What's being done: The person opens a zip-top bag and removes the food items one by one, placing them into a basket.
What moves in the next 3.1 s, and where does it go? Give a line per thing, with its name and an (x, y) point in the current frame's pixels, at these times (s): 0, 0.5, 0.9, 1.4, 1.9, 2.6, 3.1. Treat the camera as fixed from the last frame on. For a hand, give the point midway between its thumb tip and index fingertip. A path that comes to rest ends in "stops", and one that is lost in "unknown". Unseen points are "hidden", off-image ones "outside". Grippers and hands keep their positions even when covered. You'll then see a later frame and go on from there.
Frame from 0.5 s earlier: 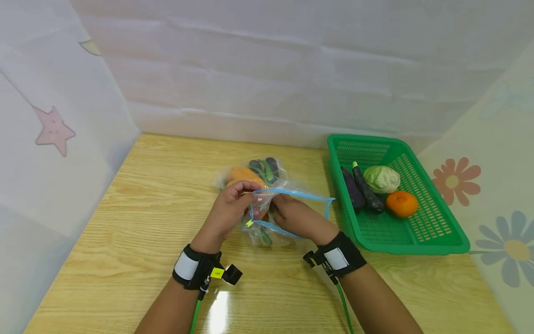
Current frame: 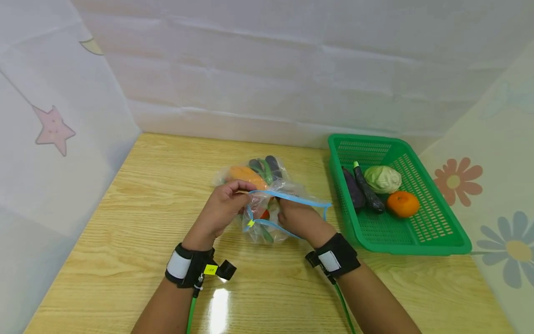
long purple eggplant with pale end: (273, 167) (273, 167) (276, 172) (281, 179) (286, 191) (301, 214) (329, 219)
left hand: (258, 193) (263, 196) (265, 197) (268, 197) stops
right hand: (282, 207) (284, 202) (285, 202) (284, 210) (288, 205) (305, 214) (356, 227)

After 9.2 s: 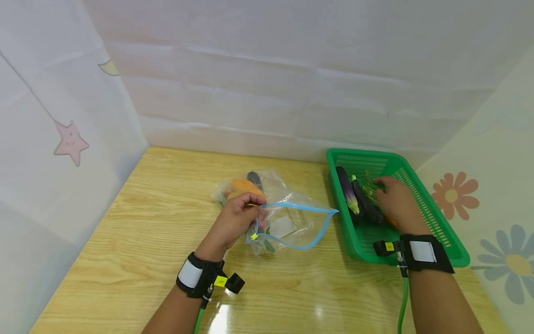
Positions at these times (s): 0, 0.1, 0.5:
bunch of green pea pods: (370, 188) (367, 188) (360, 192)
right hand: (383, 185) (378, 186) (364, 196)

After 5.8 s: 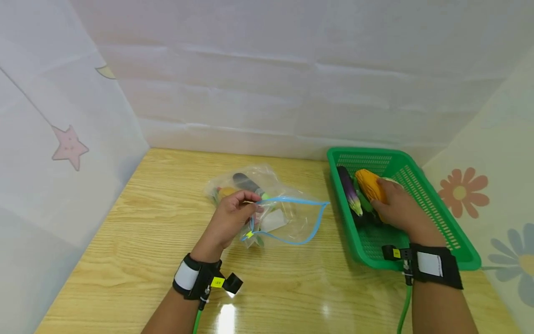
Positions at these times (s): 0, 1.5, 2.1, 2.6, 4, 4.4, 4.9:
dark eggplant with green stem: (248, 185) (248, 185) (248, 186) hidden (260, 194) (296, 229) (329, 209)

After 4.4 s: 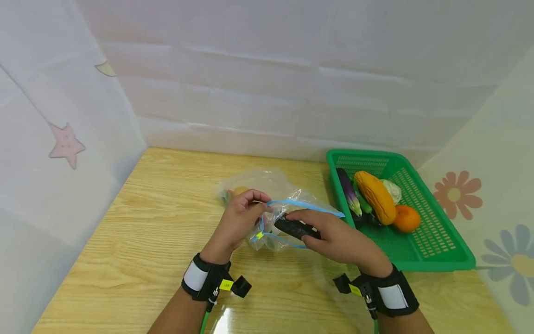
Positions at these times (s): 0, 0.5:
dark eggplant with green stem: (299, 228) (333, 208)
right hand: (299, 226) (338, 210)

